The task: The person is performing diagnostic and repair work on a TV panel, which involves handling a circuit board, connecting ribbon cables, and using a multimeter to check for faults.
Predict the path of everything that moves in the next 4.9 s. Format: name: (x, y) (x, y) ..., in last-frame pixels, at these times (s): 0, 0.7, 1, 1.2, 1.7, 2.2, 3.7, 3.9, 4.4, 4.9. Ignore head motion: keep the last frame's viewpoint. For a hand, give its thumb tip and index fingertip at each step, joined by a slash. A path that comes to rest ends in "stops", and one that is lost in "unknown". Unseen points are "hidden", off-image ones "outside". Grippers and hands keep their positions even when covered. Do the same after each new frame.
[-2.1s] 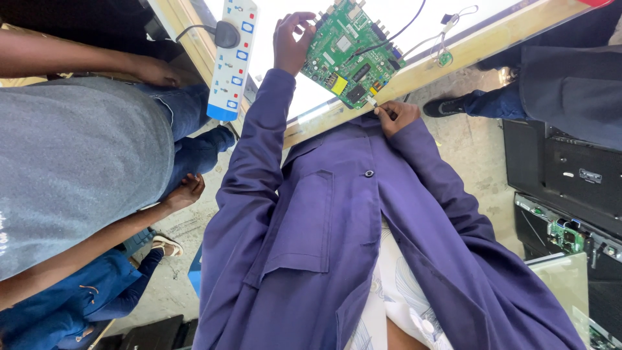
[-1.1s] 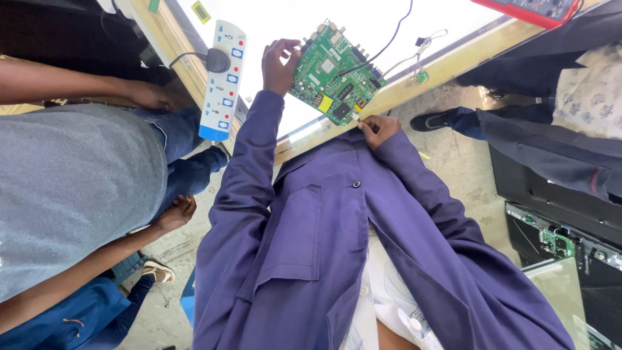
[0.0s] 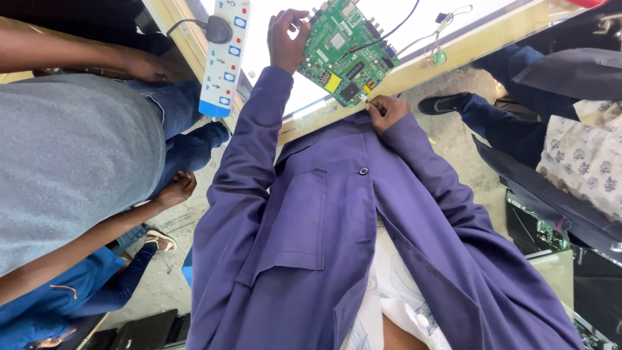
red digital multimeter: (586, 3) (586, 3) (586, 3) (586, 3) (586, 3) outside outside stops
left hand: (305, 24)/(308, 18) (304, 27)/(309, 18) (305, 31)/(305, 18) (302, 39)/(299, 21) (290, 49)/(281, 25) (318, 13)/outside outside outside outside outside
right hand: (367, 106)/(371, 112) (367, 112)/(372, 111) (371, 116)/(377, 109) (392, 110)/(396, 104) (498, 52)/(503, 43) outside outside outside outside outside

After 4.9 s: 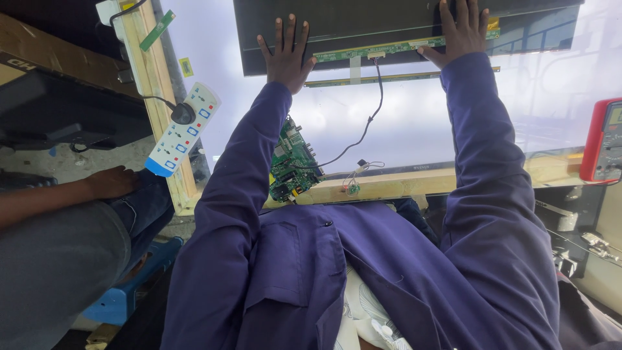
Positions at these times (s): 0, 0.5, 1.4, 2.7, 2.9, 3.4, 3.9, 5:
black LCD panel with green driver strip: (394, 19) (391, 20) (392, 21) (388, 0) outside (401, 5) (401, 4) outside
left hand: (316, 55)/(305, 22) (315, 56)/(304, 23) (317, 60)/(304, 25) (318, 59)/(305, 22) (318, 60)/(306, 22) (312, 52)/(309, 23) (366, 41)/(365, 12) (380, 20)/(395, 27)
right hand: (419, 48)/(440, 1) (404, 52)/(407, 41) (408, 43)/(408, 44) (529, 16)/(529, 17) (534, 14)/(530, 19) (539, 11)/(536, 19) (540, 14)/(536, 22) (544, 16)/(541, 14)

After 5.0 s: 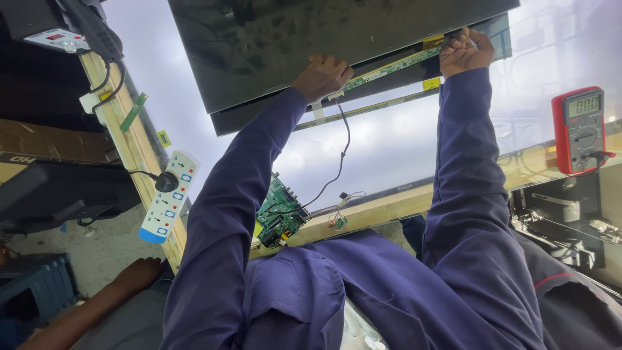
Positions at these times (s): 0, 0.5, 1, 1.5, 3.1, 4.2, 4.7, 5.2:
green TV main circuit board: (280, 212) (280, 212) (280, 212) (280, 212) (264, 208) (224, 220) stops
black LCD panel with green driver strip: (335, 34) (333, 36) (334, 38) (336, 54) (374, 65) (416, 60) (357, 78) (356, 74)
black display cable: (343, 156) (343, 156) (343, 156) (343, 156) (343, 156) (343, 156) (307, 160) (315, 156)
left hand: (324, 65)/(339, 69) (326, 64)/(338, 68) (331, 66)/(340, 72) (315, 111)/(321, 105) (235, 224)/(232, 227) (200, 243)/(199, 244) (300, 171)/(291, 166) (314, 162)/(303, 158)
right hand: (470, 33)/(467, 32) (407, 80)/(407, 71) (375, 55)/(368, 60) (369, 57)/(370, 56) (395, 57)/(387, 56) (373, 72)/(375, 78) (373, 76)/(369, 84) (372, 78)/(368, 86)

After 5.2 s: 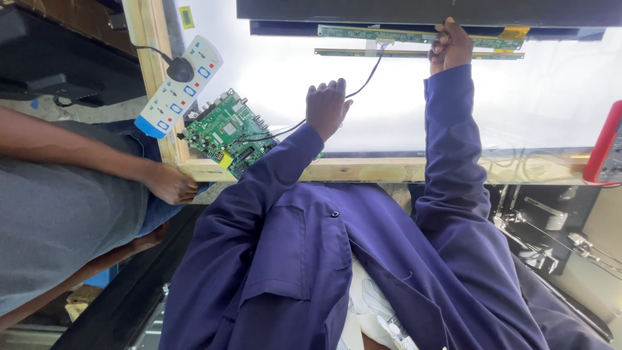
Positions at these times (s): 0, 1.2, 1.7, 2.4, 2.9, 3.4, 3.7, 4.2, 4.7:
black LCD panel with green driver strip: (428, 11) (427, 26) (422, 49) (417, 72) (408, 68) (421, 67) (380, 97) stops
black display cable: (349, 95) (367, 118) (371, 137) (374, 157) stops
left hand: (348, 100)/(339, 92) (357, 124)/(358, 122) (359, 149)/(359, 143) (361, 165)/(361, 161) (358, 165)/(355, 163) (349, 126)/(360, 103) (350, 119)/(361, 88) stops
right hand: (448, 19)/(440, 27) (443, 47)/(437, 53) (437, 78)/(431, 85) (434, 105)/(426, 108) (438, 117)/(429, 109) (436, 123)/(429, 111) (442, 127)/(443, 111) (428, 134)/(439, 115) (425, 135)/(438, 117)

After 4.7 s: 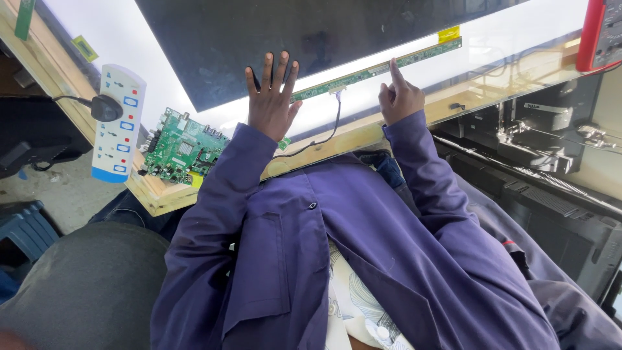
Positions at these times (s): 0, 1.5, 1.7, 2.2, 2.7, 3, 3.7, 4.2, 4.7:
small green button board with wires: (284, 143) (284, 151) (283, 156) (283, 161) (288, 157) stops
left hand: (301, 101)/(296, 63) (285, 162)/(280, 146) (288, 164)/(282, 150) (289, 164)/(281, 155) (287, 166)/(270, 147) (273, 164)/(265, 147) (260, 157)/(267, 160) (279, 157)/(280, 157) (277, 159)/(280, 156)
right hand: (386, 84)/(393, 59) (288, 160)/(286, 146) (290, 154)/(287, 143) (288, 157)/(287, 159) (290, 156)/(292, 159) (293, 157)/(294, 160) (296, 154)/(295, 158) (293, 156)/(293, 158) (292, 153)/(289, 153)

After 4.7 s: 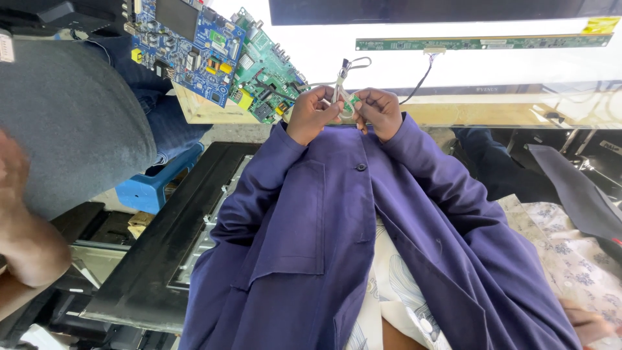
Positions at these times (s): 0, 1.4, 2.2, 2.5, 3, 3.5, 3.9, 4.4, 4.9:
right hand: (357, 103)/(353, 102) (358, 104)/(354, 103) (359, 104)/(354, 104) (360, 105)/(355, 104) (358, 103)/(353, 103) (355, 104)/(354, 113) (355, 106)/(360, 118) (355, 106)/(361, 119) (353, 104)/(355, 116)

